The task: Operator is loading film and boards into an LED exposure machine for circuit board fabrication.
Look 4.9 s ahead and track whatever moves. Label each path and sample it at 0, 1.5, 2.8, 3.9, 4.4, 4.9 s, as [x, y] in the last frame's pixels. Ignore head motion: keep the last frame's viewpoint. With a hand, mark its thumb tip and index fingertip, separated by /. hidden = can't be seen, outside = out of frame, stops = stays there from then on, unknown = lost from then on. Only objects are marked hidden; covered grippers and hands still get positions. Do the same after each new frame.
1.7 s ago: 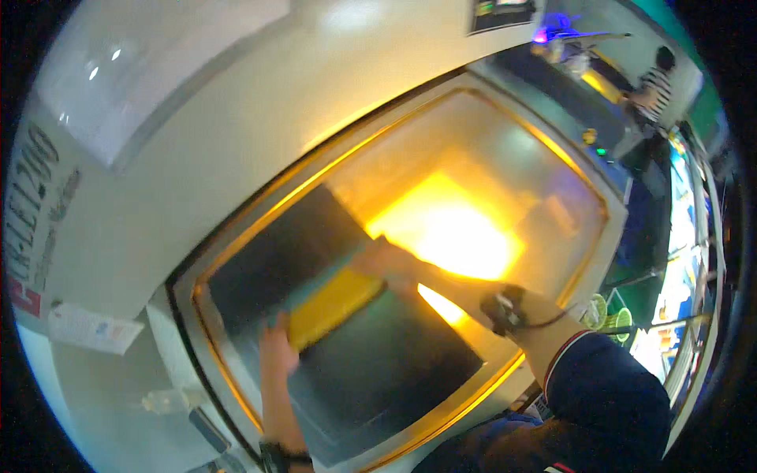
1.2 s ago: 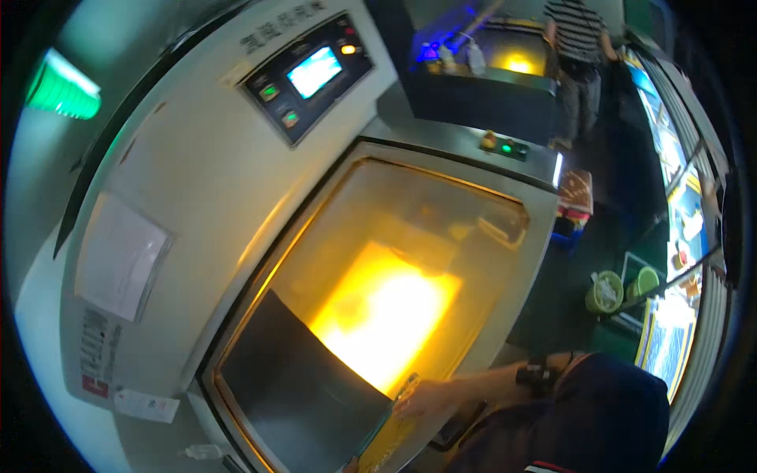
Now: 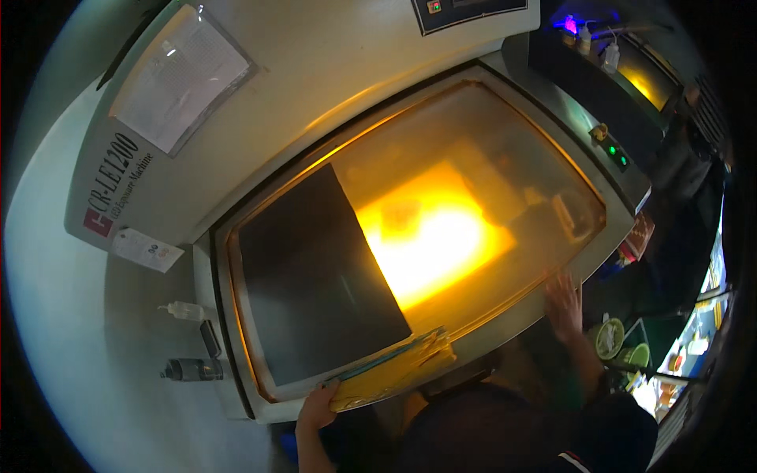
yellow squeegee with blue edge: [390, 371] [389, 328] [466, 308] hidden hidden hidden
exposure frame with hinged lid and black handle: [408, 242] [371, 228] hidden hidden hidden hidden
exposure frame with hinged lid and black handle: hidden hidden [383, 217] [358, 266] [355, 237] [315, 227]
pale patterned circuit board: hidden hidden [367, 198] [367, 198] [367, 198] [430, 278]
left hand: [334, 410]/[339, 381] [363, 371]/[345, 341] [373, 428]/[365, 414] [245, 419]/[242, 369] [170, 404]/[180, 349] [175, 380]/[171, 339]
right hand: [550, 307]/[551, 283] [439, 321]/[410, 306] [414, 323]/[415, 305] [410, 362]/[418, 333] [465, 275]/[487, 239] [500, 259]/[501, 249]

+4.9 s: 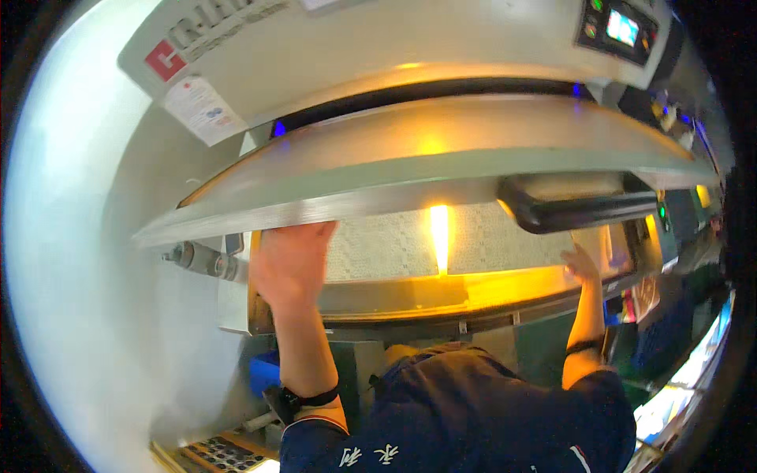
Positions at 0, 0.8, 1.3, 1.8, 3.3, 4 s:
pale patterned circuit board: [378, 246] [381, 264] [404, 292] [469, 470] hidden hidden
pale patterned circuit board: hidden hidden hidden outside outside [563, 368]
left hand: [242, 243]/[267, 182] [361, 308]/[346, 281] [339, 298]/[350, 298] [444, 387]/[449, 379] outside [486, 356]/[503, 336]
right hand: [561, 255]/[563, 248] [443, 269]/[456, 271] [437, 349]/[445, 346] outside outside outside

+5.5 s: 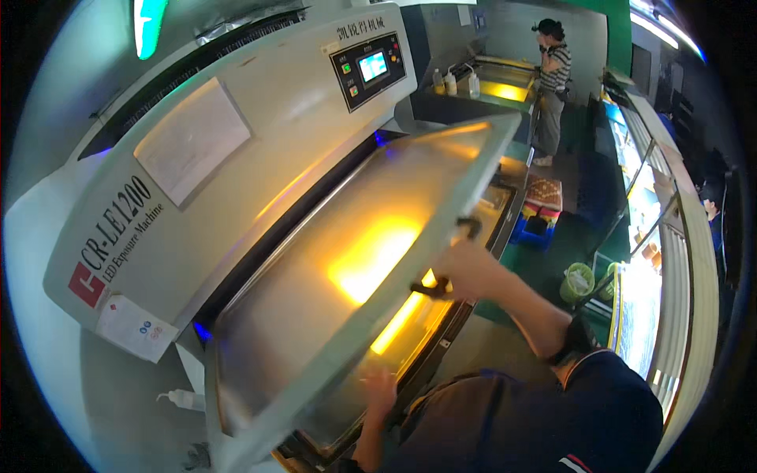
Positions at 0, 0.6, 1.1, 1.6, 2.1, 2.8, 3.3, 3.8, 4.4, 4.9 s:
yellow squeegee with blue edge: hidden hidden hidden hidden hidden [504, 295] [520, 320] [394, 372] [280, 293] [313, 328]
exposure frame with hinged lid and black handle: [355, 272] [376, 285] [384, 302] stops
pale patterned circuit board: [310, 355] [316, 319] stops
left hand: [391, 376]/[382, 365] [380, 364]/[362, 353] [378, 368]/[359, 356] [445, 328]/[428, 317] [447, 328]/[430, 319] [444, 334]/[428, 325] [495, 350]/[471, 333] [371, 421]/[359, 398] [260, 328]/[256, 309] [295, 361]/[287, 345]
right hand: [438, 295]/[441, 278] [477, 361]/[471, 347] [502, 356]/[502, 353] [503, 346]/[504, 343] [487, 301]/[484, 295] [498, 300]/[490, 295] [538, 298]/[522, 303] [424, 344]/[404, 344] [310, 272]/[289, 271] [343, 306]/[327, 302]

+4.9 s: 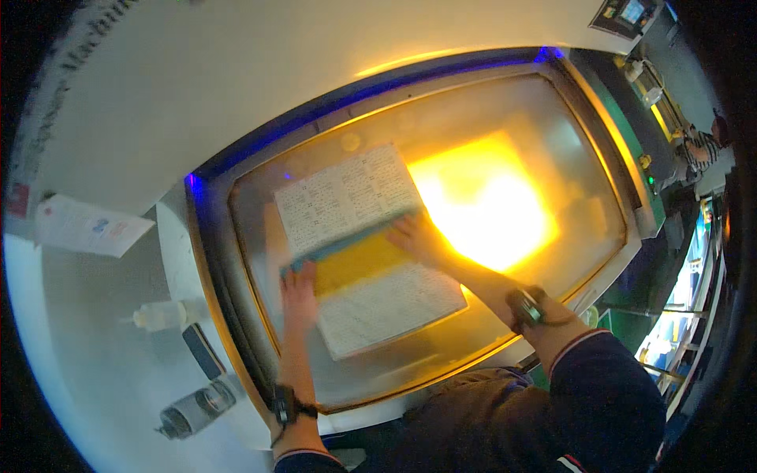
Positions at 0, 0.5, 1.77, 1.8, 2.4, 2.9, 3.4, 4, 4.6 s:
yellow squeegee with blue edge: [355, 257] [443, 356] [435, 292] [451, 319] [486, 305] [496, 302] [374, 341] [408, 258] [490, 347]
exposure frame with hinged lid and black handle: [428, 231] [428, 231] [428, 231] [428, 231] [428, 231] [428, 231] [428, 231] [428, 231] [412, 204]
left hand: [312, 289]/[309, 264] [388, 393]/[390, 362] [385, 327]/[385, 296] [395, 354]/[400, 325] [431, 371]/[432, 337] [442, 364]/[442, 332] [317, 365]/[316, 339] [362, 300]/[353, 283] [461, 383]/[455, 361]
right hand: [406, 245]/[389, 231] [483, 339]/[466, 329] [485, 280]/[463, 269] [495, 309]/[474, 299] [632, 192]/[644, 183] [617, 197]/[629, 186] [525, 372]/[545, 348] [507, 347]/[526, 312] [535, 319]/[519, 311]

